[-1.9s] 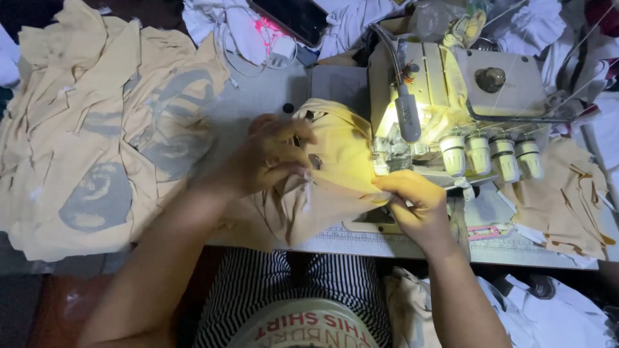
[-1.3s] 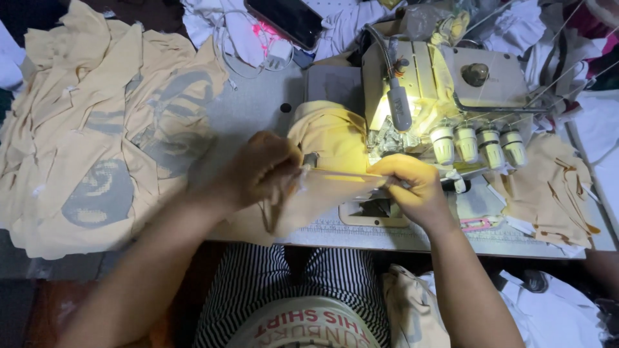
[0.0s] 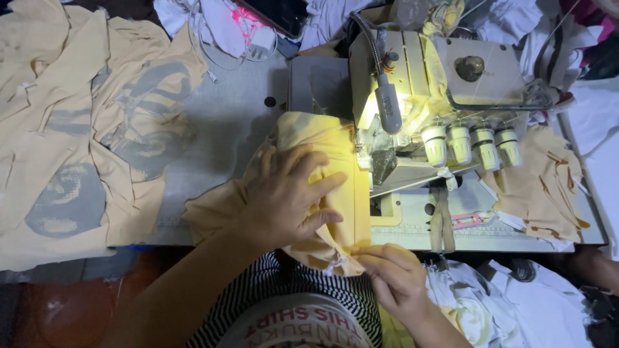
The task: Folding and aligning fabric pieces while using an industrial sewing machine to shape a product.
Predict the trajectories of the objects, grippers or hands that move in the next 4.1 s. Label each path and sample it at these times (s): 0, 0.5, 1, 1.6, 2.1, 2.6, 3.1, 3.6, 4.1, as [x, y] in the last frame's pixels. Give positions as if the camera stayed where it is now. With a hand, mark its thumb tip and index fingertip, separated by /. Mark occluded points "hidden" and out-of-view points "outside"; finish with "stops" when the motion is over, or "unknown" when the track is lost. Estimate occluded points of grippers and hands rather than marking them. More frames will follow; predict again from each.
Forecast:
beige printed shirt with collar: [305, 184] [301, 167] [302, 159] [298, 161] [296, 161] [301, 174] [298, 159] [295, 126] [343, 234]
left hand: [339, 217]/[339, 175] [333, 148]/[331, 127] [313, 172]/[302, 179] [339, 208]/[336, 177] [314, 212]/[313, 218] [311, 201]/[313, 217] [340, 193]/[350, 185] [315, 128]/[322, 131] [321, 285]/[315, 270]
right hand: [369, 266]/[355, 261] [363, 199]/[359, 203] [360, 177]/[359, 185] [362, 213]/[353, 214] [374, 191]/[354, 193] [375, 257]/[360, 251] [368, 208]/[361, 208] [360, 200]/[360, 185] [397, 223]/[393, 218]

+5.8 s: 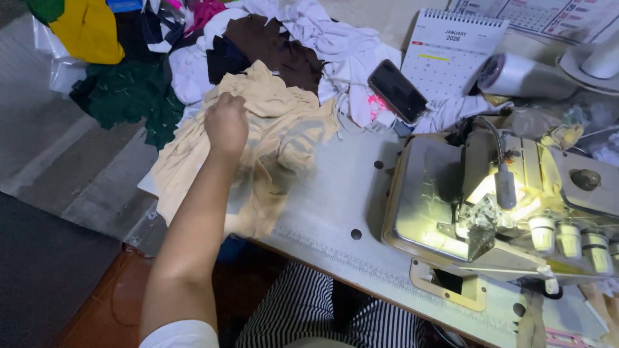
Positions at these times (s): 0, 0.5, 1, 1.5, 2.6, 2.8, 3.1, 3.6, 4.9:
beige printed shirt: [218, 145] [376, 290] [477, 319] [379, 252] [418, 248] [420, 251] [424, 250] [452, 256] [403, 228]
beige ribbed collar band: hidden hidden hidden hidden outside outside outside outside [443, 324]
left hand: [245, 111]/[245, 106] [431, 249]/[416, 261] [435, 259]/[436, 265] [422, 183]/[421, 166] [444, 210]/[441, 201] [444, 212]/[442, 200] [448, 209]/[445, 201] [461, 222]/[472, 221] outside

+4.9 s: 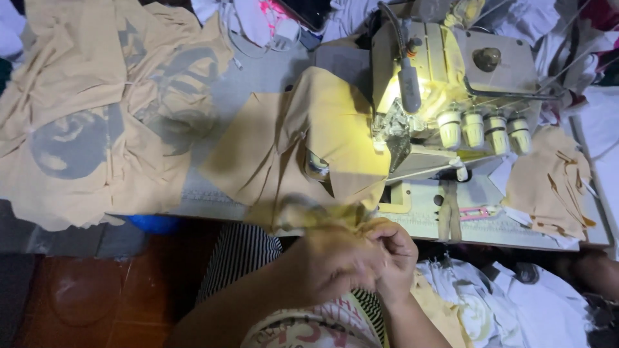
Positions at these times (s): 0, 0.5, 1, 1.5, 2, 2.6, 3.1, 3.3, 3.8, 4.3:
beige printed shirt: [305, 150] [305, 150] [305, 150] [305, 150] [305, 150] [305, 150] [305, 150] [314, 149] [311, 143] [309, 126]
beige ribbed collar band: [366, 232] [366, 250] [355, 248] [355, 243] [369, 243] [368, 228] [371, 155] [360, 184] [366, 170] [366, 161]
left hand: [371, 267]/[376, 268] [363, 237]/[362, 239] [353, 236]/[358, 237] [321, 230]/[324, 228] [320, 235]/[324, 233] [342, 214]/[332, 217] [368, 130]/[366, 114] [356, 153]/[353, 148] [364, 140]/[352, 135] [359, 165]/[363, 144]
right hand: [365, 245]/[370, 239] [373, 242]/[374, 239] [364, 249]/[366, 241] [389, 232]/[389, 230] [412, 245]/[410, 239] [396, 238]/[410, 253] [380, 186]/[383, 189] [370, 214]/[372, 218] [371, 201]/[370, 203] [362, 200]/[369, 157]

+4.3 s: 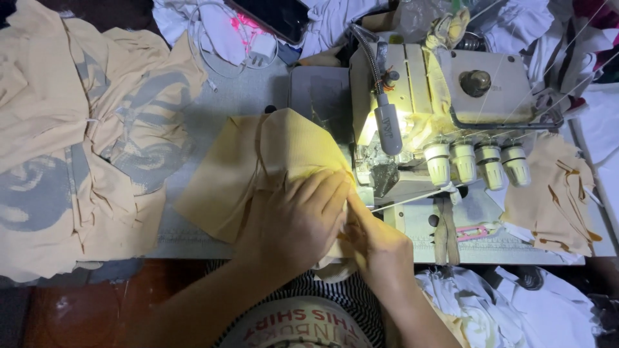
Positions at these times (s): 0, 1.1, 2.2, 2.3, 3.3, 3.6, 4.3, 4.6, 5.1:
beige printed shirt: [276, 179] [287, 180] [290, 193] [292, 193] [296, 187] [290, 186] [272, 188] stops
beige ribbed collar band: [348, 198] [364, 194] [367, 222] [372, 224] [321, 198] [317, 204] [321, 238] [354, 228] [369, 258]
left hand: [340, 205]/[342, 184] [367, 188]/[345, 161] [300, 227]/[289, 229] [299, 260]/[295, 255] [292, 217]/[286, 243] [285, 237]/[279, 257] [298, 242]/[294, 236] [311, 200]/[317, 198] [341, 247]/[342, 246]
right hand: [348, 235]/[352, 193] [365, 211]/[369, 205] [380, 241]/[382, 237] [387, 241]/[388, 237] [347, 206]/[344, 201] [355, 200]/[359, 198] [324, 257]/[319, 246] [377, 267]/[376, 267] [400, 339]/[390, 327]

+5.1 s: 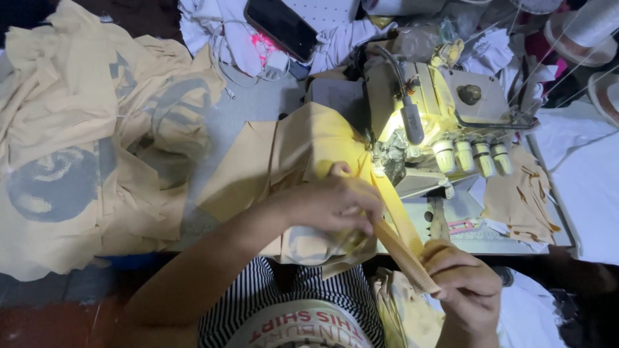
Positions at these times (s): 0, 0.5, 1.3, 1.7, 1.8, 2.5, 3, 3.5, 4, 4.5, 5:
beige printed shirt: [295, 179] [295, 179] [300, 184] [301, 191] [302, 209] [306, 229] [310, 225] [312, 217] [333, 221] [325, 211] [321, 206]
beige ribbed collar band: [399, 232] [381, 219] [409, 242] [396, 239] [413, 228] [362, 229] [380, 244] [390, 235] [349, 204] [339, 195] [378, 196]
left hand: [370, 227]/[370, 227] [368, 209]/[361, 203] [318, 235]/[317, 231] [297, 247]/[290, 254] [318, 315]/[303, 324] [369, 287]/[345, 212] [292, 231]/[295, 229] [384, 305]/[393, 301] [324, 267]/[322, 271] [305, 244]/[308, 243] [334, 218]/[320, 228]
right hand: [434, 292]/[423, 286] [388, 254]/[384, 242] [444, 324]/[439, 314] [415, 308]/[410, 308] [424, 293]/[419, 281] [369, 248]/[359, 244] [379, 321]/[376, 320] [389, 325]/[388, 323] [401, 195]/[398, 196] [376, 209]/[364, 205] [388, 230]/[373, 228]

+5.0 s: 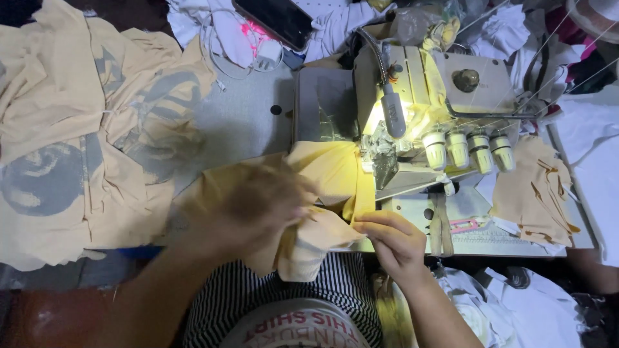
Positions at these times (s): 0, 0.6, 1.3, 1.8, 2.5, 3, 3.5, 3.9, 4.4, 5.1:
beige printed shirt: [300, 203] [302, 197] [300, 188] [300, 191] [290, 187] [297, 189] [300, 183] [296, 192] [286, 188] [290, 174]
beige ribbed collar band: [362, 193] [364, 196] [350, 165] [333, 177] [363, 188] [368, 190] [364, 169] [354, 159] [372, 204] [364, 168]
left hand: [308, 217]/[292, 228] [303, 173]/[312, 169] [299, 156]/[295, 156] [312, 218]/[296, 226] [330, 216]/[328, 204] [319, 197]/[319, 198] [327, 163]/[321, 165] [330, 182]/[326, 170] [352, 221]/[330, 204] [318, 170]/[327, 165]
right hand: [371, 231]/[356, 227] [377, 243]/[367, 240] [371, 188]/[369, 196] [366, 183]/[349, 189] [368, 226]/[361, 226] [366, 235]/[362, 239] [370, 197]/[367, 204] [368, 181]/[365, 187] [377, 253]/[369, 254] [374, 196]/[370, 197]

